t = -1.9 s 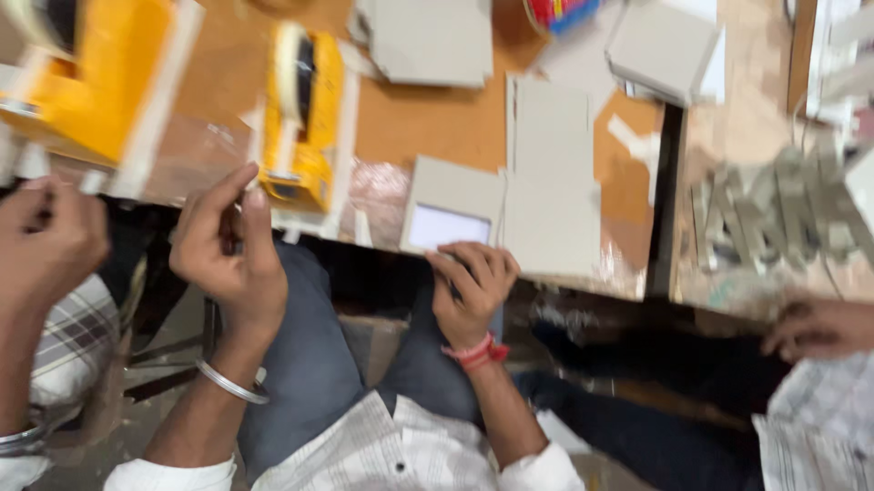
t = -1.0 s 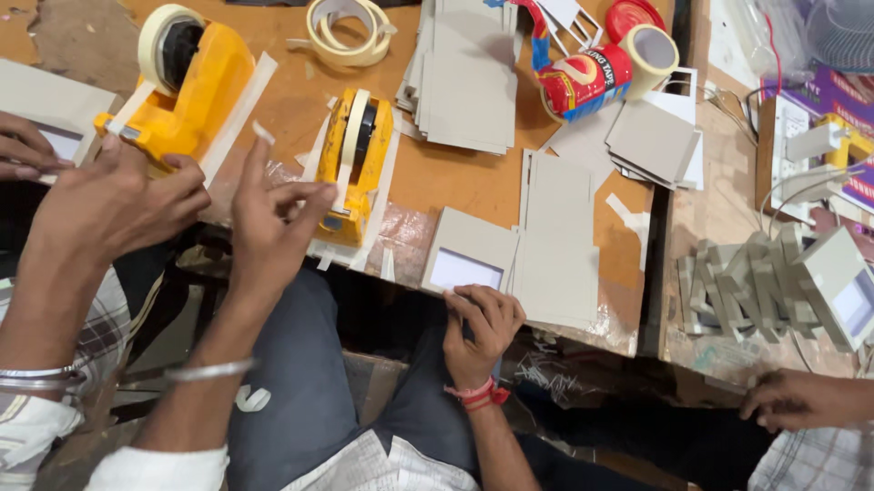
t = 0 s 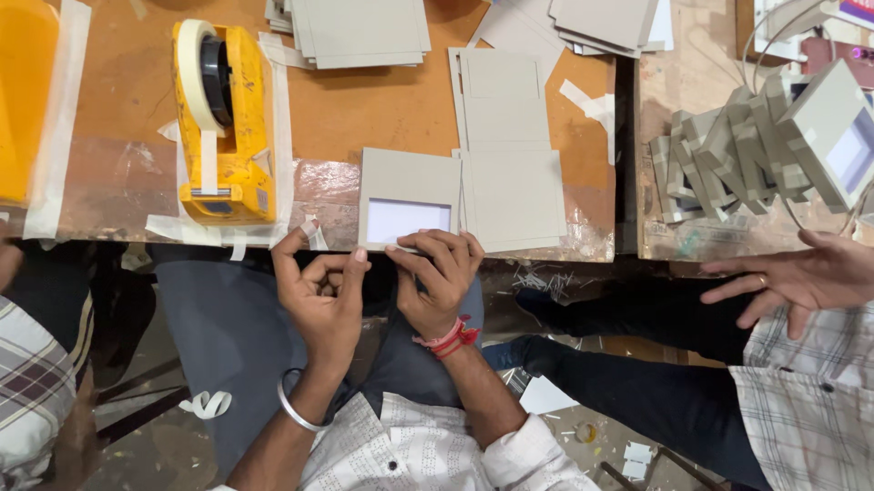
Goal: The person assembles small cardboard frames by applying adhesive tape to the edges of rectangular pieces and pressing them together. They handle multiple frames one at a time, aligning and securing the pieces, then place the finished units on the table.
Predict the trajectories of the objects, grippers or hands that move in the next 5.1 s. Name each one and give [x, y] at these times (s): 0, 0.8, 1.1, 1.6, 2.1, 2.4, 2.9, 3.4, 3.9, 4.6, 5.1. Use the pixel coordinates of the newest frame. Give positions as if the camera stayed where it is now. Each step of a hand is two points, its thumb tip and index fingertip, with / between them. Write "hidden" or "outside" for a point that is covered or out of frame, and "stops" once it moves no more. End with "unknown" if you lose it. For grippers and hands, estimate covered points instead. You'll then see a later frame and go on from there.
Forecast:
grey cardboard frame with white window: [410, 199] [414, 195] [411, 199] [410, 195] [419, 224] [401, 284] [429, 211] [397, 213] [398, 212] [391, 215] [390, 214]
short piece of masking tape: [309, 228] [317, 227] [314, 235] [312, 224] [334, 264] [365, 356] [283, 270] hidden hidden hidden hidden
left hand: [360, 253]/[316, 230] [369, 249]/[323, 225] [371, 239]/[323, 230] [369, 241]/[317, 222] [374, 271]/[322, 255] [380, 316]/[348, 328] [371, 294]/[277, 241] [342, 267]/[277, 210] [337, 253]/[274, 208] [334, 257]/[280, 215] [335, 255]/[286, 218]
right hand: [399, 254]/[390, 249] [407, 253]/[393, 246] [404, 254]/[392, 247] [396, 253]/[389, 244] [404, 277]/[389, 265] [407, 319]/[399, 304] [417, 265]/[399, 255] [372, 266]/[364, 209] [373, 267]/[359, 196] [368, 275]/[349, 202] [377, 266]/[341, 197]

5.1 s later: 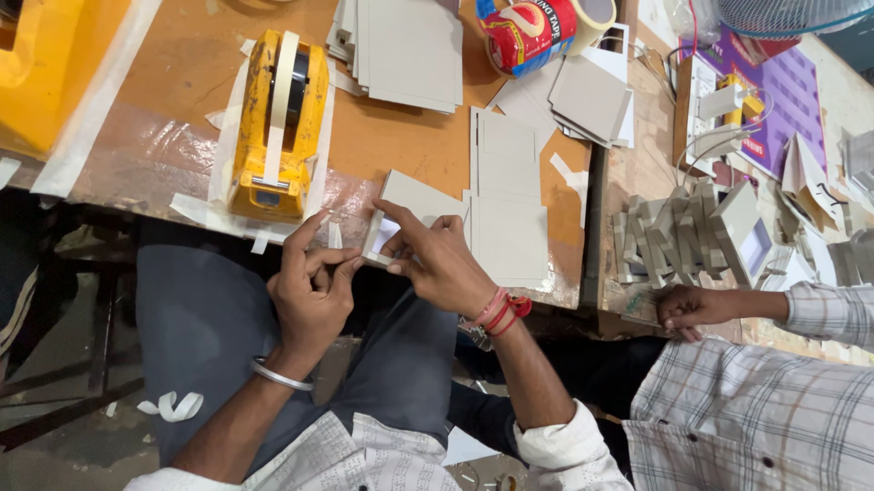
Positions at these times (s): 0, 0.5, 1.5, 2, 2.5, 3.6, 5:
grey cardboard frame with white window: [417, 222] [419, 222] [428, 212] [426, 213] [425, 210] [429, 207] [418, 204]
left hand: [358, 255]/[323, 212] [359, 259]/[320, 219] [379, 246]/[349, 204] [375, 244]/[350, 204] [376, 251]/[344, 210] [418, 265]/[395, 207] [412, 259]/[396, 219]
right hand: [395, 270]/[376, 200] [397, 267]/[372, 203] [442, 280]/[441, 259] [438, 285]/[437, 265] [438, 283]/[440, 266] [431, 284]/[488, 196] [438, 271]/[446, 264]

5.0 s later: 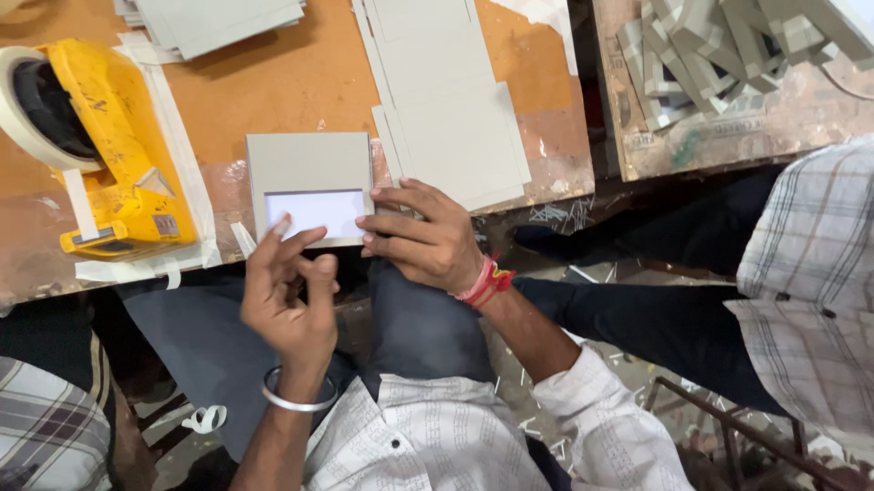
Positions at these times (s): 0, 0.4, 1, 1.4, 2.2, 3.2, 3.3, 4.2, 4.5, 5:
grey cardboard frame with white window: [310, 188] [312, 193] [314, 193] [324, 198] [334, 274] [327, 224] [326, 225] [325, 218] [339, 209] [328, 210]
short piece of masking tape: [283, 222] [350, 247] hidden hidden hidden hidden hidden hidden hidden hidden
left hand: [328, 251]/[287, 218] [349, 253]/[358, 252] [352, 243]/[359, 256] [349, 252]/[323, 269] [327, 311]/[330, 302] [340, 294]/[325, 277] [336, 294]/[326, 274] [300, 284]/[299, 280] [291, 272]/[293, 268] [276, 267]/[282, 266]
right hand: [370, 248]/[372, 239] [372, 243]/[373, 241] [374, 247]/[377, 242] [373, 255]/[370, 250] [359, 339]/[348, 337] [359, 279]/[345, 261] [357, 280]/[346, 263] [349, 272]/[342, 262] [346, 267]/[337, 252] [371, 265]/[364, 225]

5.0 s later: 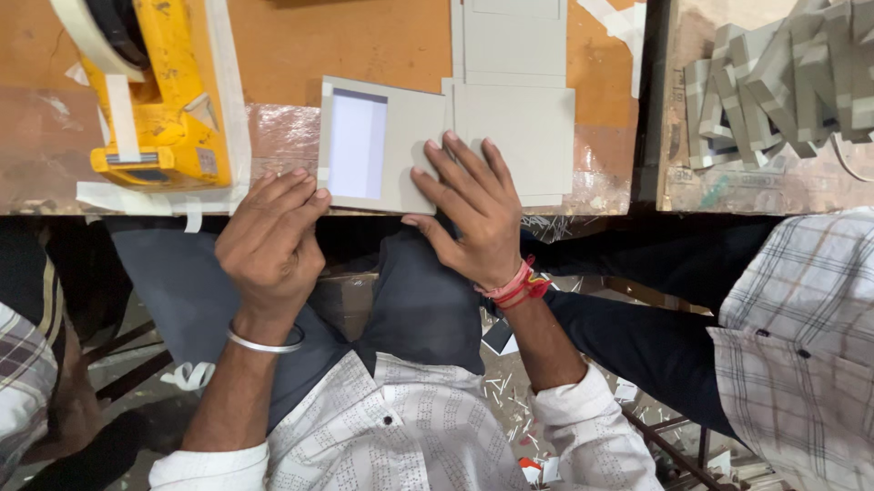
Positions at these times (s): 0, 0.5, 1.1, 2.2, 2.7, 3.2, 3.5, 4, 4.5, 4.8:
grey cardboard frame with white window: [382, 147] [384, 139] [377, 142] [374, 148] [375, 148] [373, 149] [369, 146] [364, 150] [372, 155] [373, 152]
short piece of masking tape: hidden hidden hidden hidden hidden hidden [136, 96] [7, 172] [47, 183] [279, 211]
left hand: [313, 195]/[322, 195] [388, 215]/[374, 193] [395, 209]/[380, 199] [380, 206]/[377, 194] [377, 207]/[377, 186] [112, 157]/[87, 132] [142, 125]/[143, 125] [105, 214]/[52, 191] [176, 209]/[60, 197] [342, 235]/[281, 212]
right hand: [409, 218]/[416, 174] [418, 211]/[429, 179] [423, 208]/[432, 185] [430, 205]/[424, 192] [418, 209]/[414, 195] [411, 213]/[408, 204] stops

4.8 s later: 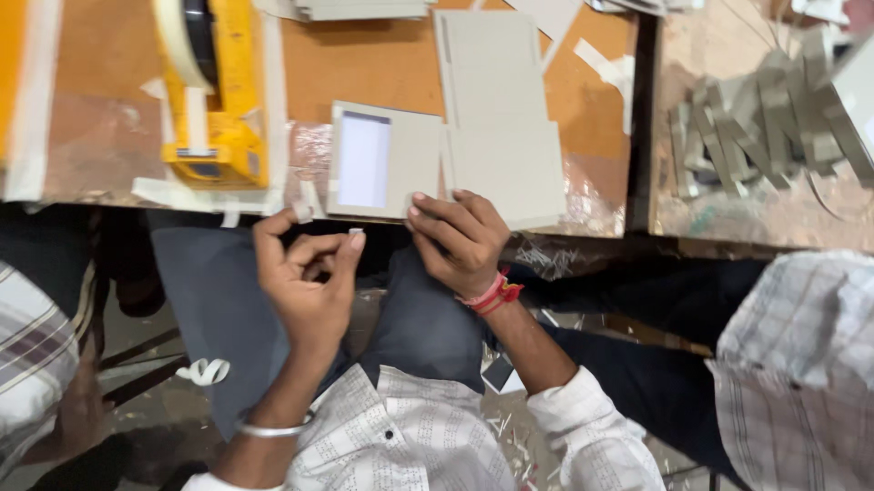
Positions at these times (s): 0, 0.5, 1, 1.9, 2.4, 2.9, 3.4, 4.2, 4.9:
short piece of masking tape: [300, 211] [353, 195] [354, 200] [363, 215] [321, 224] [355, 166] [350, 155] [355, 166] [308, 177]
short piece of masking tape: hidden hidden hidden hidden [288, 242] [321, 145] [313, 122] [323, 128] [252, 163]
left hand: [355, 235]/[302, 212] [400, 213]/[356, 198] [397, 227]/[359, 204] [400, 232]/[366, 218] [355, 246]/[298, 234] [371, 220]/[326, 142] [372, 216]/[316, 132] [365, 219]/[325, 129] [320, 225]/[251, 163]
right hand: [412, 220]/[411, 211] [420, 222]/[420, 210] [421, 233]/[423, 215] [415, 240]/[392, 199] [416, 243]/[394, 175] [422, 233]/[445, 166] [430, 225]/[433, 181] [427, 223]/[426, 188] [421, 226]/[424, 192]

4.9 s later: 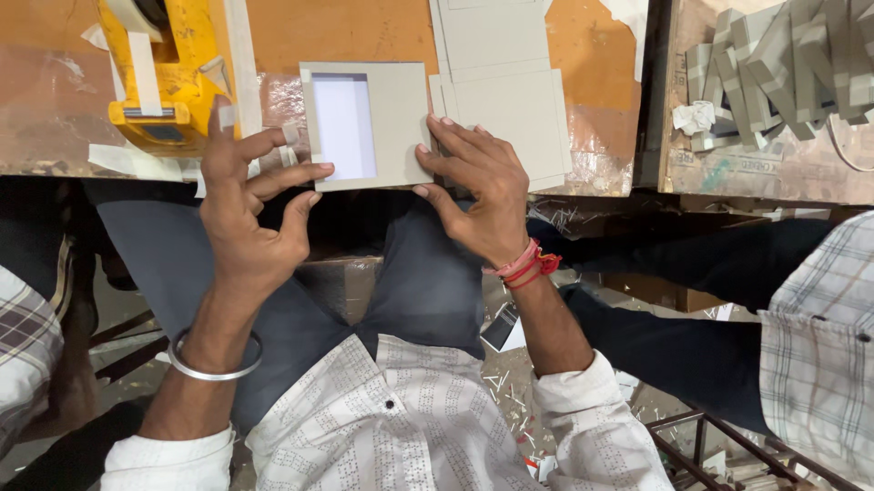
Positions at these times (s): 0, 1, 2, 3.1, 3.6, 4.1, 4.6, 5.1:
grey cardboard frame with white window: [366, 125] [376, 119] [371, 123] [384, 157] [389, 172] [384, 159] [392, 99] [405, 102]
short piece of masking tape: [291, 134] [353, 171] hidden [404, 247] [314, 180] [384, 292] hidden hidden
short piece of masking tape: [225, 117] [408, 191] [392, 178] hidden [419, 195] [448, 135] [402, 37] [391, 42]
left hand: [308, 187]/[222, 117] [406, 177]/[360, 171] [387, 190]/[343, 160] [386, 207]/[393, 220] [340, 205]/[315, 173] [400, 246]/[387, 238] [340, 223]/[287, 201] [344, 161]/[314, 96]
right hand: [417, 188]/[420, 150] [426, 184]/[429, 147] [435, 183]/[427, 168] [427, 208]/[416, 198] [454, 201]/[453, 207] [448, 190]/[472, 142] [421, 121]/[436, 78] [427, 177]/[429, 162]

